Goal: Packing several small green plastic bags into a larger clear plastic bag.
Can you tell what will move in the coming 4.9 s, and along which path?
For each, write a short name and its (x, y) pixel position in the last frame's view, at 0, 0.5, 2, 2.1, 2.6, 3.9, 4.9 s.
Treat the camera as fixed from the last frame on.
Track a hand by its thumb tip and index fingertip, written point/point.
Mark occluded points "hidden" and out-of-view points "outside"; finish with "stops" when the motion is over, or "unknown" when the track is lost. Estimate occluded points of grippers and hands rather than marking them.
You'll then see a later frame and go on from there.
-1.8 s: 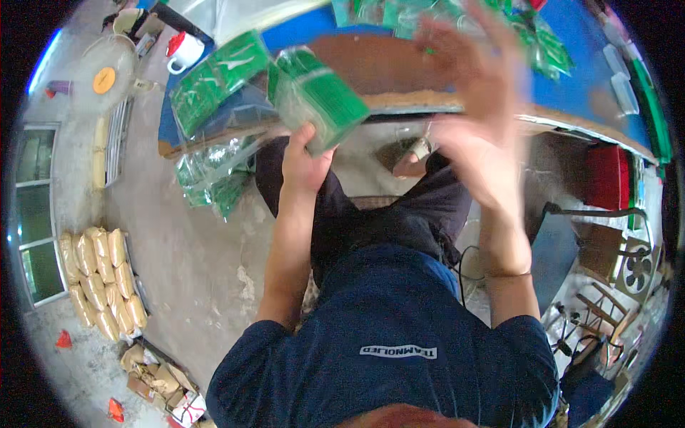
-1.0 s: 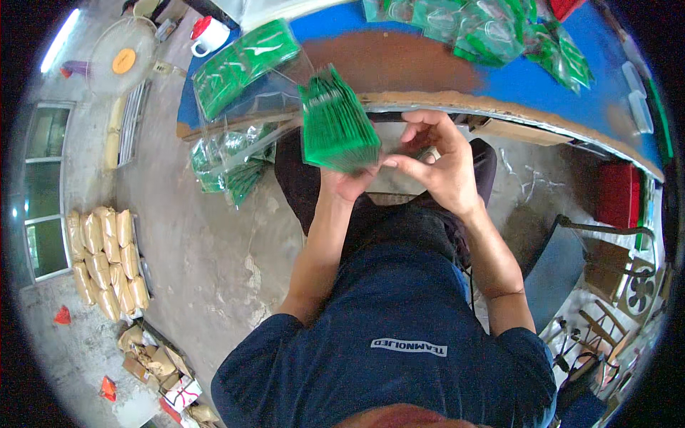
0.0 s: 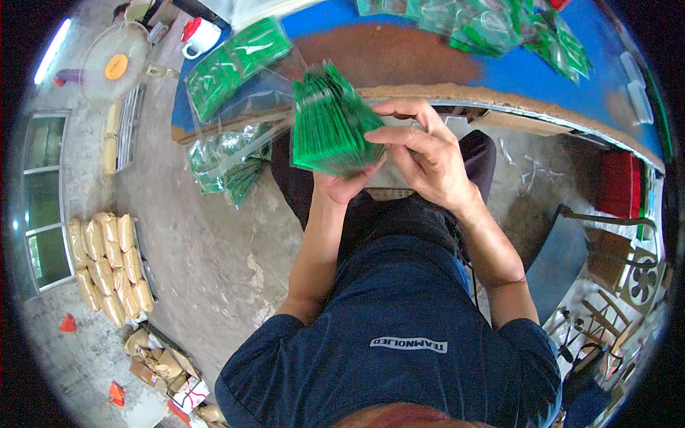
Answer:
stack of small green plastic bags: (333, 123) (334, 122) (334, 123) (334, 122) (336, 117) (338, 115) (365, 110)
left hand: (328, 121)/(351, 112) (320, 122)/(345, 110) (319, 121)/(347, 107) (318, 118)/(347, 103) (305, 117)/(347, 105) (299, 126)/(345, 104) (361, 137)/(361, 117)
right hand: (395, 148)/(375, 135) (372, 158)/(385, 135) (373, 166)/(358, 148) (358, 177)/(362, 146) (365, 158)/(367, 144) (361, 171)/(346, 160) (482, 18)/(496, 8)

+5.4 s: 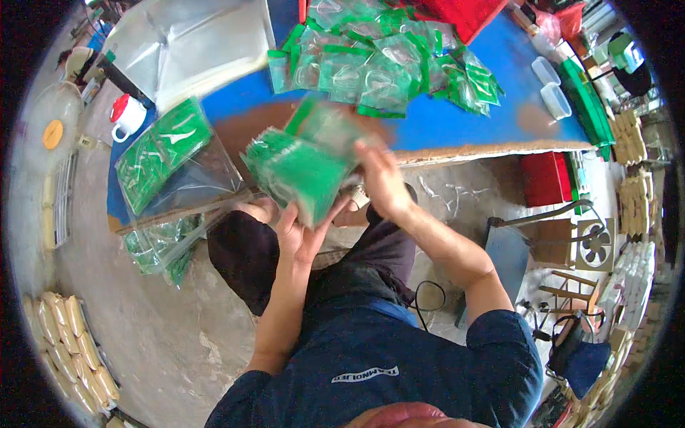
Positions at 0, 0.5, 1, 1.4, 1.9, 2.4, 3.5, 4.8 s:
stack of small green plastic bags: (298, 173) (268, 206) (270, 198) (264, 206) (262, 195) (268, 124) (288, 127) (297, 199)
small green plastic bag: (383, 91) (350, 133) (301, 135) hidden hidden hidden hidden hidden
small green plastic bag: hidden hidden (381, 82) (333, 120) (252, 186) hidden hidden hidden
left hand: (293, 199)/(312, 171) (266, 247)/(271, 217) (264, 232)/(274, 206) (262, 242)/(265, 213) (274, 224)/(261, 195) (281, 165)/(242, 104) (293, 162)/(233, 108) (237, 191)/(239, 167)
right hand: (366, 140)/(367, 132) (336, 163)/(342, 143) (324, 157)/(324, 137) (336, 142)/(331, 125) (290, 185)/(311, 126) (283, 164)/(293, 105) (296, 136)/(305, 96) (283, 221)/(274, 187)

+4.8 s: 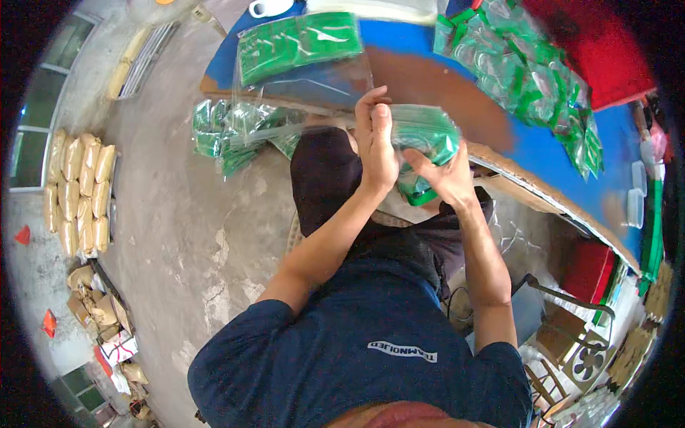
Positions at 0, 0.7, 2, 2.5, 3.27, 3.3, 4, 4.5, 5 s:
stack of small green plastic bags: (425, 144) (427, 149) (418, 124) (396, 122) (387, 97) (386, 96) (378, 74) (400, 99) hidden
large clear plastic bag with green bags inside: (302, 64) (303, 60) (323, 70) (327, 78) (352, 81) (358, 78) (363, 78) (389, 96) (398, 93)
left hand: (376, 106)/(382, 88) (276, 110)/(282, 96) (376, 71)/(374, 65) (399, 64)/(395, 57) (469, 53)/(459, 51) (477, 61)/(467, 56) (344, 56)/(354, 45) (369, 73)/(360, 48) (357, 80)/(360, 53)
right hand: (404, 155)/(408, 123) (450, 139)/(436, 131) (426, 98)/(416, 102) (413, 77)/(395, 82) (472, 90)/(433, 68) (471, 87)/(435, 66) (425, 47)/(381, 46) (446, 102)/(446, 92) (429, 111)/(430, 110)

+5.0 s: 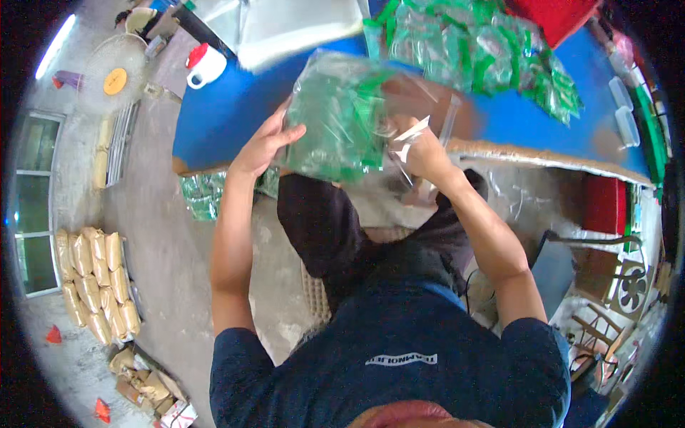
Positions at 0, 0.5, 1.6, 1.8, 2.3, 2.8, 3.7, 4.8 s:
large clear plastic bag with green bags inside: (348, 120) (333, 124) (333, 125) (336, 125) (334, 122) (348, 128) (341, 113) (268, 110)
left hand: (304, 125)/(300, 94) (300, 126)/(292, 87) (315, 99)/(313, 71) (320, 101)/(318, 70) (318, 108)/(321, 69) (309, 134)/(301, 81) (349, 138)/(344, 88) (288, 113)/(302, 78)
right hand: (382, 127)/(384, 123) (371, 91)/(374, 100) (355, 127)/(372, 82) (349, 135)/(373, 86) (345, 135)/(354, 82) (373, 148)/(378, 141) (418, 56)/(433, 33) (512, 92)/(525, 82)

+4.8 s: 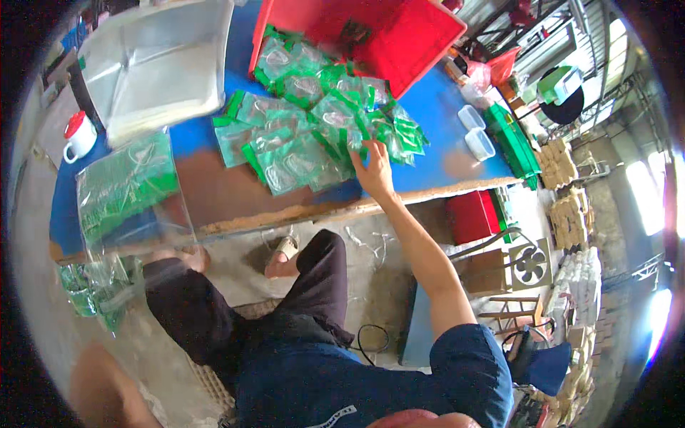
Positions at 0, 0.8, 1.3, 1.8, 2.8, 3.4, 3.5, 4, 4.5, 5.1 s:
stack of small green plastic bags: hidden (359, 118) (220, 232) (228, 231) (208, 247) (229, 245) (226, 240) (211, 238) (219, 246) (226, 237)
small green plastic bag: hidden hidden (257, 184) (231, 225) hidden hidden hidden hidden hidden hidden
small green plastic bag: hidden hidden hidden (267, 164) (245, 200) (233, 233) hidden hidden hidden hidden
small green plastic bag: hidden hidden hidden hidden (324, 170) (324, 170) (324, 170) (324, 170) (317, 157) (249, 221)
left hand: (135, 213)/(148, 174) (217, 244)/(221, 227) (225, 246)/(222, 238) (235, 251)/(223, 237) (215, 271)/(207, 254) (239, 263)/(238, 248) (236, 256)/(234, 242) (224, 261)/(215, 246) (226, 271)/(217, 252) (231, 267)/(220, 244)
right hand: (353, 154)/(365, 141) (374, 135)/(369, 138) (265, 234)/(261, 210) (260, 208)/(259, 196) (260, 227)/(252, 215) (259, 226)/(247, 211) (247, 204)/(235, 190) (253, 148)/(265, 135) (291, 195)/(309, 173) (261, 192)/(258, 189)

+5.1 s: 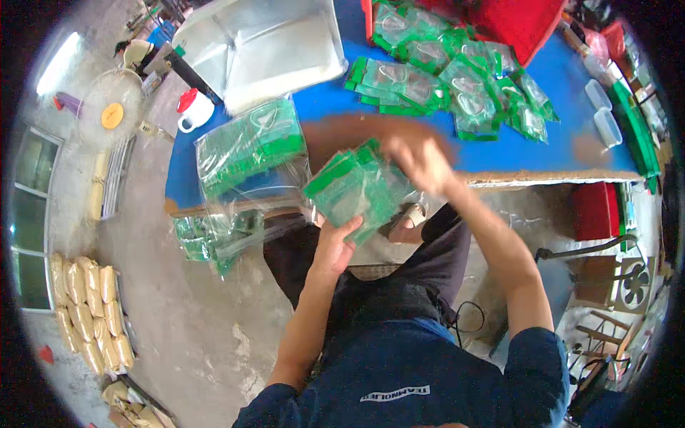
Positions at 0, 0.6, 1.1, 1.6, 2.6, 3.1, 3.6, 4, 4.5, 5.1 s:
stack of small green plastic bags: (356, 193) (347, 196) (344, 204) (334, 218) (316, 221) (324, 226) (349, 207) (333, 209) (340, 210) (347, 200)
small green plastic bag: hidden hidden (420, 85) (402, 126) (384, 162) (375, 168) hidden hidden hidden hidden
small green plastic bag: hidden hidden hidden hidden hidden hidden (367, 129) (352, 161) (358, 195) hidden
small green plastic bag: hidden hidden hidden hidden hidden hidden hidden (396, 144) (401, 168) hidden
left hand: (357, 221)/(349, 198) (351, 217)/(346, 199) (349, 229)/(350, 211) (336, 241)/(340, 218) (321, 253)/(328, 220) (324, 260)/(326, 227) (349, 238)/(350, 218) (337, 234)/(347, 218) (334, 236)/(342, 215) (356, 217)/(346, 201)
right hand: (393, 150)/(390, 148) (379, 129)/(378, 119) (405, 112)/(418, 89) (382, 189)/(398, 143) (405, 177)/(403, 171) (386, 199)/(379, 179) (364, 151)/(374, 120) (370, 174)/(358, 158) (416, 185)/(407, 165) (401, 115)/(378, 133)

